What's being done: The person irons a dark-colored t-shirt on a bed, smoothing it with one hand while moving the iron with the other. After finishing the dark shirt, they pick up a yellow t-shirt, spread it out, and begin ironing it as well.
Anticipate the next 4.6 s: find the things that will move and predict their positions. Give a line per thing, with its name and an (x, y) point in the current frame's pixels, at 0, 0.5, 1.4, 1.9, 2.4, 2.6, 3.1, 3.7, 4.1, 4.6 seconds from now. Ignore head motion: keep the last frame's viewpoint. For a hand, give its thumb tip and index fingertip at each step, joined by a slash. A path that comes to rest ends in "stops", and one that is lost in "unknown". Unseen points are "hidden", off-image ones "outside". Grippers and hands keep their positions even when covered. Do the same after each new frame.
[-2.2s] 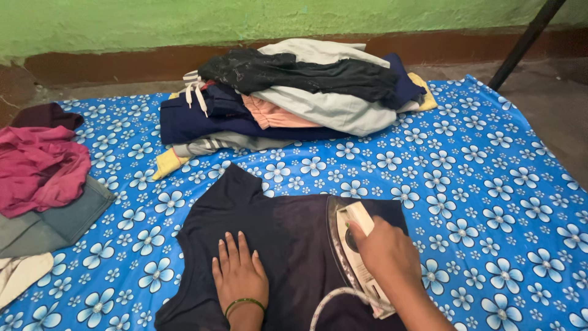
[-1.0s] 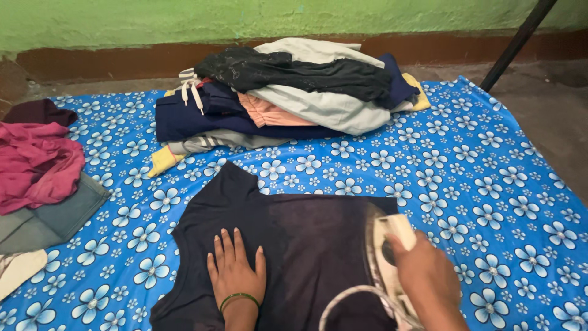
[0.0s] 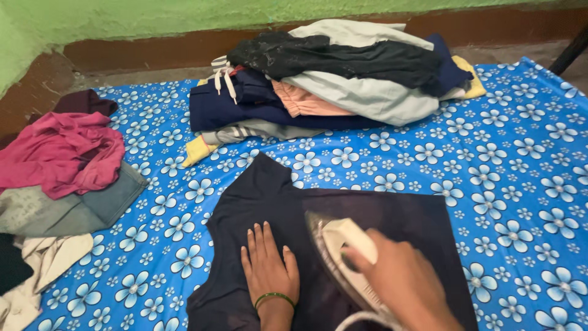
white electric iron: (351, 261) (306, 223) (279, 213) (266, 205) (280, 224) (270, 209) (277, 231) (271, 217) (265, 210) (275, 220)
left hand: (285, 248)/(263, 223) (286, 244)/(260, 223) (286, 243)/(250, 225) stops
right hand: (348, 250)/(367, 239) (293, 205)/(318, 205) (263, 194)/(285, 193) (248, 188)/(270, 186) (263, 207)/(288, 209) (252, 188)/(277, 191) (261, 217)/(284, 213) (252, 199)/(277, 200) (248, 195)/(274, 193) (259, 203)/(284, 205)

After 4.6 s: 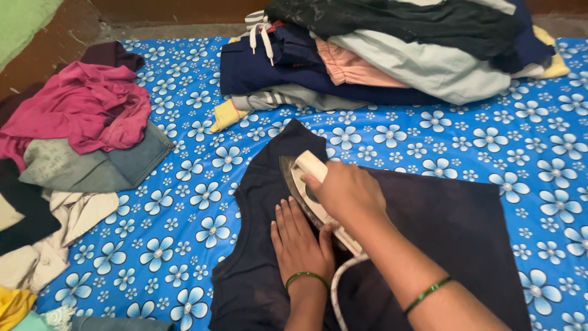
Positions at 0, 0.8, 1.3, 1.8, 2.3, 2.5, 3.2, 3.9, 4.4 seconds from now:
white electric iron: (320, 199) (333, 208) (314, 183) (329, 201) (327, 191) (315, 183) (329, 205) (312, 180) (341, 217)
right hand: (304, 178)/(330, 182) (318, 189)/(343, 193) (297, 163)/(321, 162) (313, 183)/(332, 179) (310, 172)/(334, 170) (300, 164)/(323, 164) (315, 185)/(337, 186) (293, 158)/(318, 158) (327, 193)/(352, 198)

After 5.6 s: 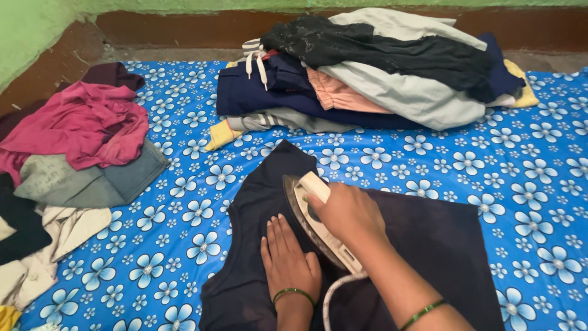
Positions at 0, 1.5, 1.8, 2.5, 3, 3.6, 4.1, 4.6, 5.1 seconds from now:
white electric iron: (322, 219) (302, 219) (292, 213) (307, 228) (282, 211) (288, 217) (324, 239) (336, 235) (393, 243)
left hand: (306, 251)/(277, 218) (305, 249)/(267, 219) (303, 250)/(269, 215) (306, 251)/(272, 218) (300, 249)/(260, 222) (311, 238)/(267, 218) (306, 239)/(270, 217) (314, 240)/(288, 219) unknown
right hand: (307, 198)/(332, 202) (286, 211)/(299, 205) (278, 205)/(290, 195) (297, 224)/(303, 212) (270, 206)/(281, 195) (278, 212)/(288, 201) (311, 234)/(323, 227) (323, 219)/(342, 217) (386, 216)/(404, 221)

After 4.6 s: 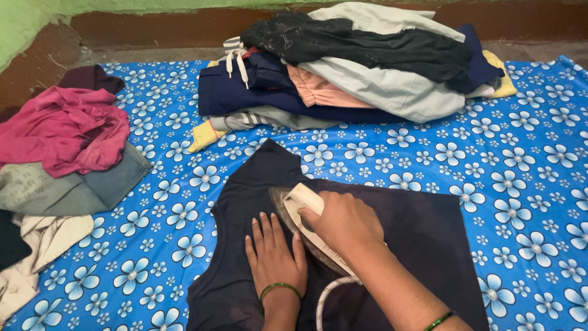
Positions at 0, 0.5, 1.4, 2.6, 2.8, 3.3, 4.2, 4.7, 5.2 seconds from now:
white electric iron: (314, 228) (371, 234) (427, 252) (447, 312) (442, 313) (443, 277) (418, 279) (389, 312) (368, 268)
dark navy t-shirt: (318, 264) (318, 264) (318, 264) (318, 264) (318, 264) (318, 264) (331, 255) (329, 256) (326, 254)
right hand: (301, 213)/(320, 211) (363, 208)/(381, 212) (420, 226)/(436, 233) (440, 290)/(449, 304) (434, 294)/(440, 303) (435, 242)/(446, 254) (407, 245)/(414, 259) (379, 288)/(385, 296) (356, 236)/(367, 256)

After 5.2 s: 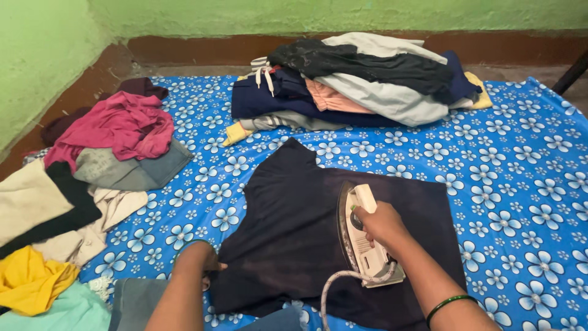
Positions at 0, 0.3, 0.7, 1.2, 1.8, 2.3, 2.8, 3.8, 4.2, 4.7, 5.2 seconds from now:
white electric iron: (364, 234) (343, 261) (321, 238) (318, 269) (300, 241) (297, 258) (300, 242) (386, 258) (407, 234) (436, 244) (434, 271)
left hand: (229, 267)/(207, 277) (233, 251)/(210, 266) (245, 234)/(229, 237) (230, 221)/(223, 226) (236, 221)/(243, 219) (231, 227)/(236, 209) (242, 227)/(236, 213) (295, 231)/(281, 200) (310, 237)/(298, 208) (312, 239)/(297, 208) (315, 245)/(296, 206)
right hand: (355, 209)/(363, 225) (330, 239)/(336, 248) (309, 216)/(315, 228) (309, 258)/(316, 261) (289, 224)/(299, 225) (286, 246)/(293, 241) (289, 224)/(304, 223) (379, 235)/(395, 241) (400, 211)/(420, 216) (428, 219)/(451, 227) (429, 244)/(447, 252)

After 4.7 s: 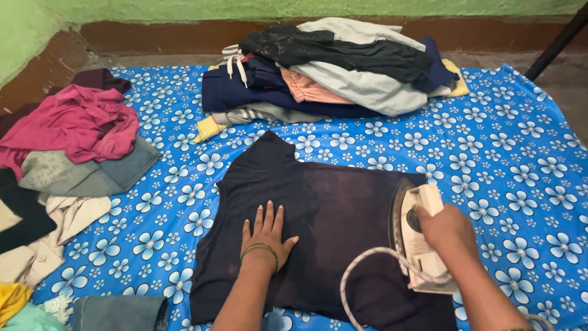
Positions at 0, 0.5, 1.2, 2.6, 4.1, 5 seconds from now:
white electric iron: (425, 234) (425, 263) (421, 229) (433, 250) (426, 216) (416, 201)
left hand: (296, 237)/(279, 205) (300, 243)/(278, 202) (310, 261)/(281, 199) stops
right hand: (417, 209)/(441, 216) (419, 236)/(437, 243) (413, 205)/(429, 218) (429, 221)/(446, 233) (416, 191)/(427, 213) (407, 177)/(419, 200)

